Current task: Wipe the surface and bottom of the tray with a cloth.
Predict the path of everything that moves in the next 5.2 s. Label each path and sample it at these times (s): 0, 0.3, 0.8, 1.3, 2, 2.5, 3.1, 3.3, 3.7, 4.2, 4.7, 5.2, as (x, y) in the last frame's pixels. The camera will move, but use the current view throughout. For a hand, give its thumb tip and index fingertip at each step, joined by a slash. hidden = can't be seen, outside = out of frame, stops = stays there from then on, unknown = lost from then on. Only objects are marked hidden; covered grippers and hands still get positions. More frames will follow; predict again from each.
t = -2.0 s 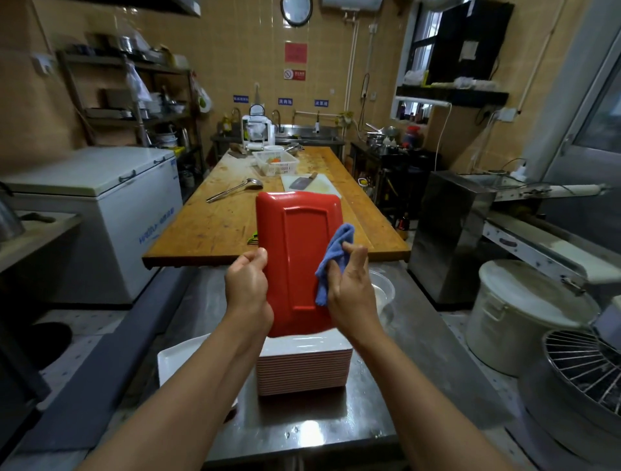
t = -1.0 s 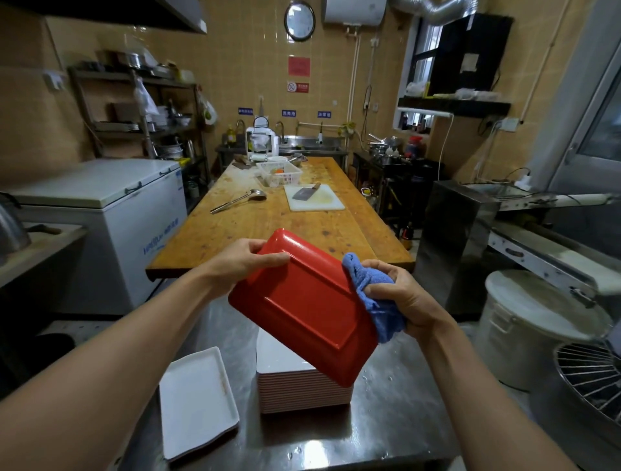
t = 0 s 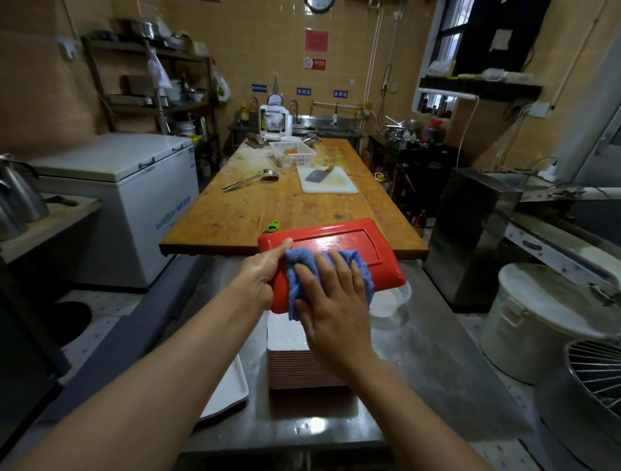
blue cloth: (325, 270) (307, 247) (326, 282) (272, 294) (274, 317) (293, 319) (306, 322) (308, 319) (287, 300) (276, 314) (297, 335) (354, 333)
red and white rectangular tray: (332, 264) (306, 267) (261, 289) (202, 301) (205, 362) (210, 376) (205, 367) (205, 366) (204, 358) stops
left hand: (298, 239)/(302, 256) (279, 248)/(275, 248) (232, 270)/(226, 266) (195, 305)/(184, 295) (198, 426)/(209, 407) (213, 449)/(222, 415) (243, 399)/(225, 369) (246, 366)/(232, 358) (270, 327)/(268, 313) (267, 328)/(268, 311) (266, 327)/(269, 311) (263, 331)/(272, 324)
right hand: (297, 295)/(299, 263) (301, 253)/(302, 227) (324, 293)/(324, 293) (277, 281)/(269, 285) (280, 304)/(273, 303) (297, 306)/(290, 303) (309, 311)/(303, 307) (312, 309)/(304, 307) (294, 293)/(286, 297) (282, 315)/(274, 312) (289, 344)/(274, 338) (351, 341)/(342, 343)

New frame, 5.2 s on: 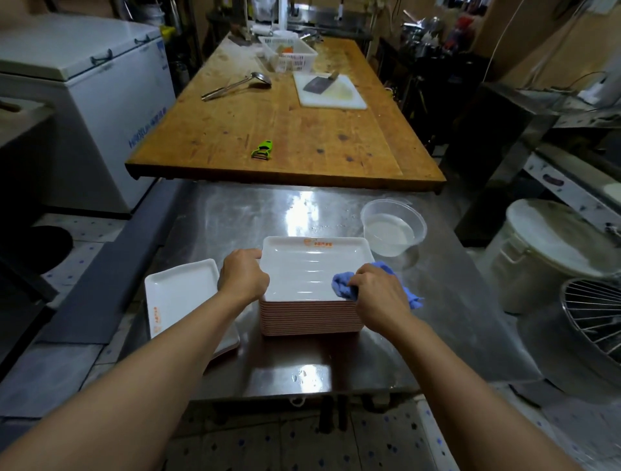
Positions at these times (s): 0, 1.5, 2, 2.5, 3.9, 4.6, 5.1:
blue cloth: (367, 283) (331, 274) (366, 278) (389, 281) (390, 175) (417, 159) (393, 203)
red and white rectangular tray: (318, 268) (318, 268) (318, 268) (324, 268) (350, 252) (362, 249) (344, 175)
left hand: (256, 277)/(268, 268) (263, 271)/(264, 252) (255, 276)/(266, 265) (299, 272)/(289, 256) (321, 220)/(326, 229) (314, 220)/(326, 225) (288, 164)/(294, 167)
right hand: (363, 291)/(352, 293) (330, 288)/(311, 272) (371, 282)/(357, 281) (394, 280)/(393, 284) (387, 176)/(400, 124) (418, 167)/(419, 123) (387, 200)/(418, 147)

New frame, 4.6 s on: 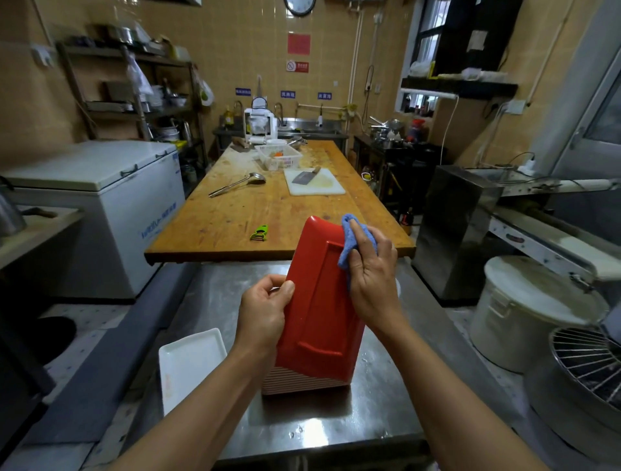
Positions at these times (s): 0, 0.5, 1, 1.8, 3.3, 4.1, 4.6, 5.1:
blue cloth: (353, 239) (342, 267) (374, 287) (364, 268) (317, 276) (262, 324) (257, 337) (278, 336)
red and white rectangular tray: (323, 299) (308, 252) (329, 274) (313, 285) (262, 288) (173, 320) (194, 369) (196, 384)
left hand: (291, 282)/(298, 285) (273, 248)/(276, 250) (294, 253)/(287, 256) (286, 255)/(287, 253) (229, 268)/(230, 273) (163, 317)/(155, 320) (175, 426)/(184, 417) outside/(195, 438)
right hand: (352, 244)/(352, 218) (338, 266)/(352, 232) (361, 281)/(371, 251) (362, 264)/(355, 241) (313, 298)/(312, 291) (263, 305)/(263, 304) (259, 318)/(255, 319) (280, 321)/(278, 316)

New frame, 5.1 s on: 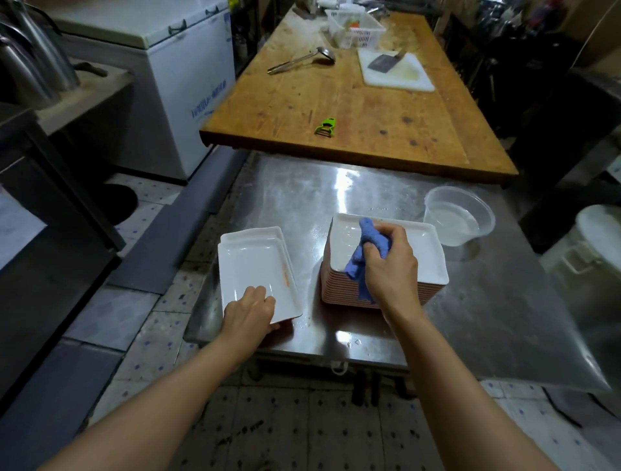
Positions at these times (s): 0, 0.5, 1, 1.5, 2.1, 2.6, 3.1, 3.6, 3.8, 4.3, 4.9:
blue cloth: (366, 253) (369, 256) (376, 232) (346, 225) (353, 259) (410, 268) (398, 232) (402, 235) (414, 253) (387, 274) (461, 263)
red and white rectangular tray: (258, 279) (258, 270) stops
left hand: (261, 359)/(258, 329) (280, 313)/(267, 290) (332, 243)/(323, 241) (327, 252)/(328, 235) (326, 252)/(331, 239) (328, 250)/(322, 234) (330, 252)/(329, 229) (329, 251)/(329, 231) (329, 253)/(327, 231) (334, 255)/(327, 233) (388, 281)/(383, 264)
right hand: (371, 237)/(369, 230) (377, 243)/(375, 234) (376, 227)/(366, 215) (351, 228)/(344, 222) (360, 270)/(341, 257) (416, 279)/(404, 267) (398, 240)/(399, 226) (407, 249)/(400, 231) (422, 256)/(415, 246) (403, 278)/(391, 268) (475, 269)/(462, 264)

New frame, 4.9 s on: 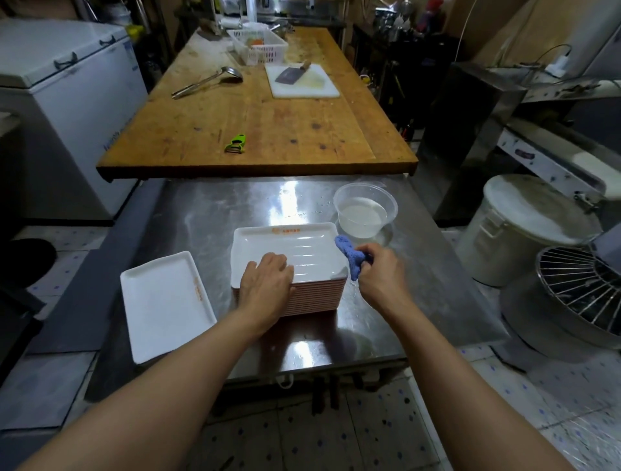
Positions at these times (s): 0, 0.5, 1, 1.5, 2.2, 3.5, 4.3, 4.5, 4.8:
blue cloth: (351, 255) (359, 257) (364, 183) (298, 132) (336, 146) (384, 194) (335, 210) (306, 200) (312, 166)
red and white rectangular tray: (288, 253) (290, 256) (303, 217) (296, 233) (297, 195) (289, 194) (300, 187) (293, 181) (290, 189)
left hand: (295, 286)/(289, 270) (275, 295)/(280, 293) (279, 201)/(279, 218) (269, 190)/(273, 205) (248, 171)/(258, 184) (257, 149)/(260, 138) (258, 162)/(260, 163) (247, 157)/(252, 163) (244, 166)/(245, 158)
right hand: (362, 259)/(353, 256) (370, 261)/(359, 255) (370, 188)/(369, 167) (281, 130)/(287, 95) (334, 147)/(359, 97) (354, 177)/(350, 148) (289, 235)/(280, 177) (255, 213)/(251, 163) (253, 150)/(247, 106)

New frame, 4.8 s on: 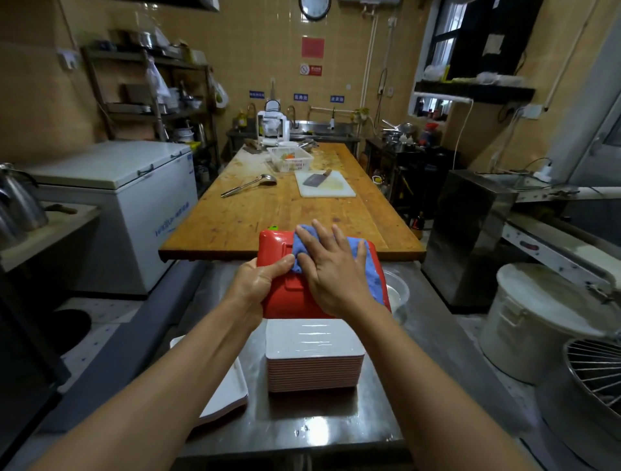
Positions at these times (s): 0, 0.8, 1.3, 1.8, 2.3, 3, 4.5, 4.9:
blue cloth: (338, 260) (323, 314) (290, 315) (282, 332) (290, 335) (305, 336) (336, 312) (343, 340)
red and white rectangular tray: (321, 275) (266, 290) (200, 309) (203, 357) (208, 375) (205, 366) (204, 360) (204, 360)
left hand: (293, 259)/(294, 254) (238, 277)/(232, 272) (195, 313)/(188, 306) (198, 411)/(203, 398) (223, 433)/(216, 407) (240, 378)/(219, 381) (264, 341)/(262, 332) (263, 342)/(261, 331)
right hand: (300, 250)/(297, 222) (326, 309)/(314, 308) (291, 307)/(288, 302) (281, 322)/(279, 315) (291, 321)/(287, 314) (305, 322)/(301, 315) (336, 312)/(339, 303) (346, 343)/(343, 338)

